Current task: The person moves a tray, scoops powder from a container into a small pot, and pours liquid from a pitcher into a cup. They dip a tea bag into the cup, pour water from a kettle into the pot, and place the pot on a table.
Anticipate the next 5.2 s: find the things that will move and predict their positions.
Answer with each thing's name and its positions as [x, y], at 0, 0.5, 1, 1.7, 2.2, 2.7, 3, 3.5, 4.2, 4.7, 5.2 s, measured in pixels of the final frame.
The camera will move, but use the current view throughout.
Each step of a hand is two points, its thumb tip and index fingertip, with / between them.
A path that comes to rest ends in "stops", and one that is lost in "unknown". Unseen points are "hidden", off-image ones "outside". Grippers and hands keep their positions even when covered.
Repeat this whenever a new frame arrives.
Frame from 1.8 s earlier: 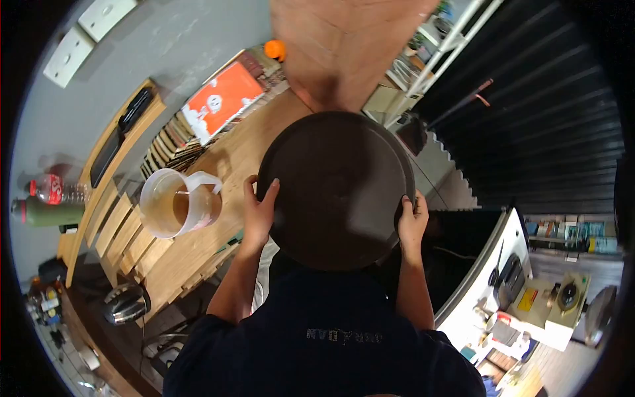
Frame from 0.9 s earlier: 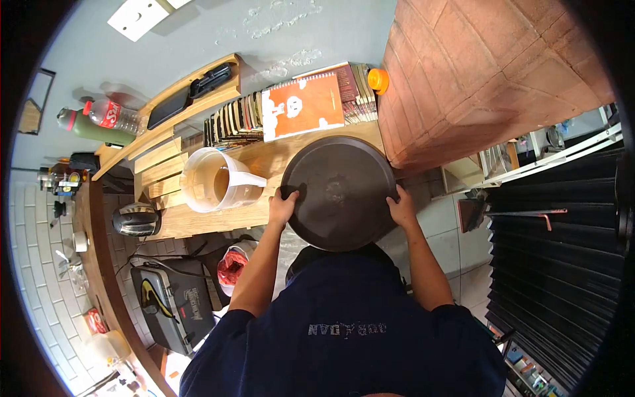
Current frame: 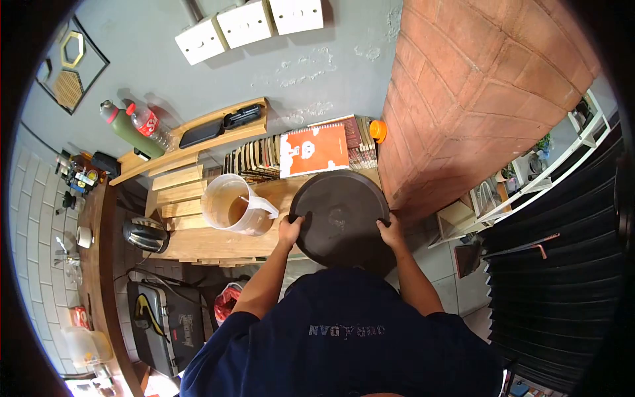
left hand: [301, 215]/[296, 214] [314, 237]/[305, 223] [354, 283]/[354, 281] [414, 383]/[409, 375] outside outside outside outside outside outside outside
right hand: [379, 218]/[386, 210] [378, 245]/[392, 236] [389, 322]/[385, 319] outside outside outside outside outside outside outside outside

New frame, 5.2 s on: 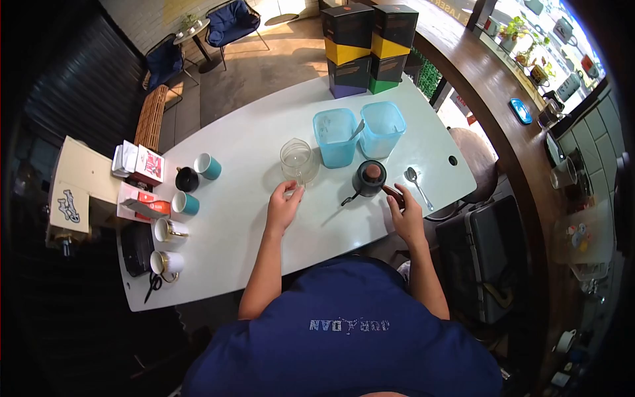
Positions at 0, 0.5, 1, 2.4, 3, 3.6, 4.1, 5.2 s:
small clear glass jug: [298, 161] [297, 159] [296, 159] [309, 192] stops
black gooseneck pot with wooden handle: [369, 178] [370, 178] [384, 177] stops
left hand: [302, 185]/[297, 181] [306, 179]/[307, 181] [300, 174]/[308, 183] [297, 207]/[302, 220] [295, 207]/[299, 219] [293, 209]/[296, 219] stops
right hand: [390, 196]/[395, 187] [391, 194]/[394, 186] [400, 197]/[406, 189] [399, 197]/[404, 190] [371, 145]/[381, 133] [354, 119]/[359, 125] [352, 115]/[357, 126] [410, 113]/[396, 114]

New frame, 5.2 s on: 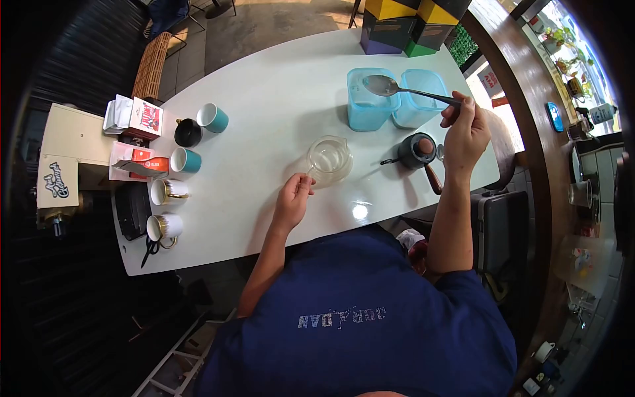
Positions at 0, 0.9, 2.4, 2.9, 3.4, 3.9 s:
long metal spoon: [409, 91] [415, 104] [394, 90] [373, 134] [414, 85] [380, 98]
right hand: [470, 97]/[451, 92] [477, 138]/[463, 123] [437, 71]/[429, 76] [445, 134]/[428, 131] [469, 100]/[456, 92] [391, 75]/[391, 77]

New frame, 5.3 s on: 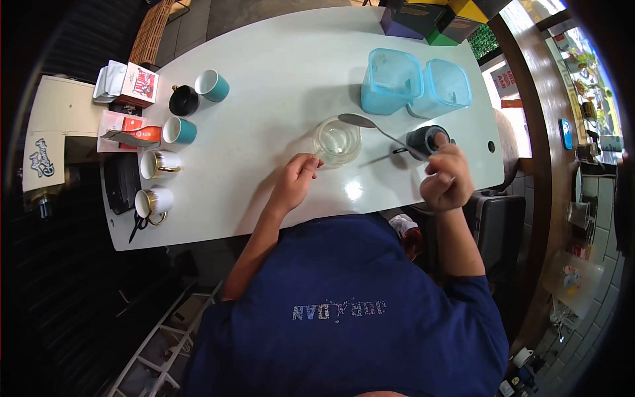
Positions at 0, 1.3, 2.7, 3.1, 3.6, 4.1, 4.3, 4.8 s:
small clear glass jug: [336, 141] [340, 137] [346, 131] stops
long metal spoon: [382, 133] [406, 87] [422, 93] [422, 93] [422, 93] [422, 93] [422, 93] hidden
white mug with gold handle: [153, 201] [153, 201] [153, 201] [153, 201] [153, 201] [151, 200] [158, 206] [272, 241]
left hand: [314, 156]/[320, 160] [319, 154]/[322, 161] [309, 171]/[307, 162] [260, 197]/[262, 192] [163, 238]/[161, 233] [149, 216]/[161, 217] [156, 219]/[166, 221] [260, 264]/[261, 268]
right hand: [443, 165]/[434, 155] [424, 75]/[435, 72] [421, 219]/[424, 219] [396, 203]/[397, 200] [303, 211]/[307, 207] [249, 242]/[253, 239] [268, 253]/[272, 249] [380, 329]/[382, 325]

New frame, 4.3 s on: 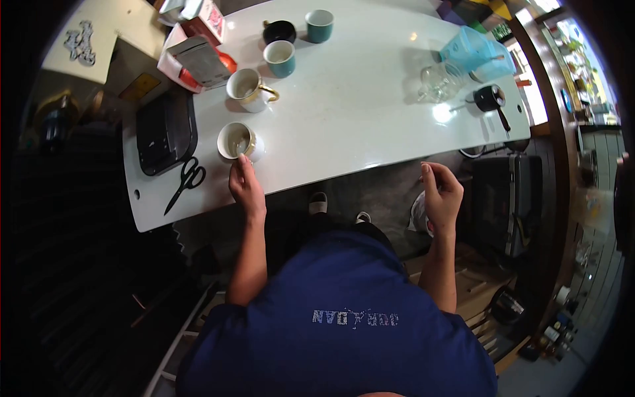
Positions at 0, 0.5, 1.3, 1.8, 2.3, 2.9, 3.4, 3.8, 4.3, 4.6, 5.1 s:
white mug with gold handle: [238, 143] [416, 159] [512, 254] [509, 280] [493, 320] [499, 327] [503, 330] [497, 329] [493, 332] stops
translucent plastic pitcher: hidden [435, 369] [435, 369] [435, 369] [433, 372] [449, 381] [482, 380] [495, 375] stops
left hand: [241, 155]/[252, 161] [418, 176]/[409, 187] [514, 257]/[507, 256] [512, 281]/[505, 280] [496, 322]/[489, 324] [503, 327]/[499, 324] [508, 327]/[505, 322] [503, 326]/[500, 319] [498, 329]/[494, 323] stops
right hand: [425, 164]/[424, 162] [496, 243]/[495, 240] [475, 345]/[474, 345] [418, 386]/[408, 385] [413, 381]/[410, 373] outside/[423, 392] outside outside outside outside [496, 395]/[484, 395]

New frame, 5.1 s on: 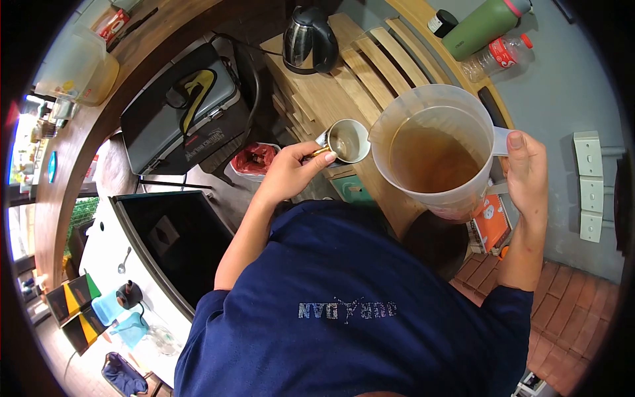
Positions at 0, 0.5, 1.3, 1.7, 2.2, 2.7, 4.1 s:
translucent plastic pitcher: [434, 149] [427, 153] [423, 154] [422, 153] hidden hidden [420, 147]
right hand: [512, 126]/[500, 154] [505, 131]/[488, 153] [493, 135]/[481, 149] [490, 135]/[479, 148] unknown

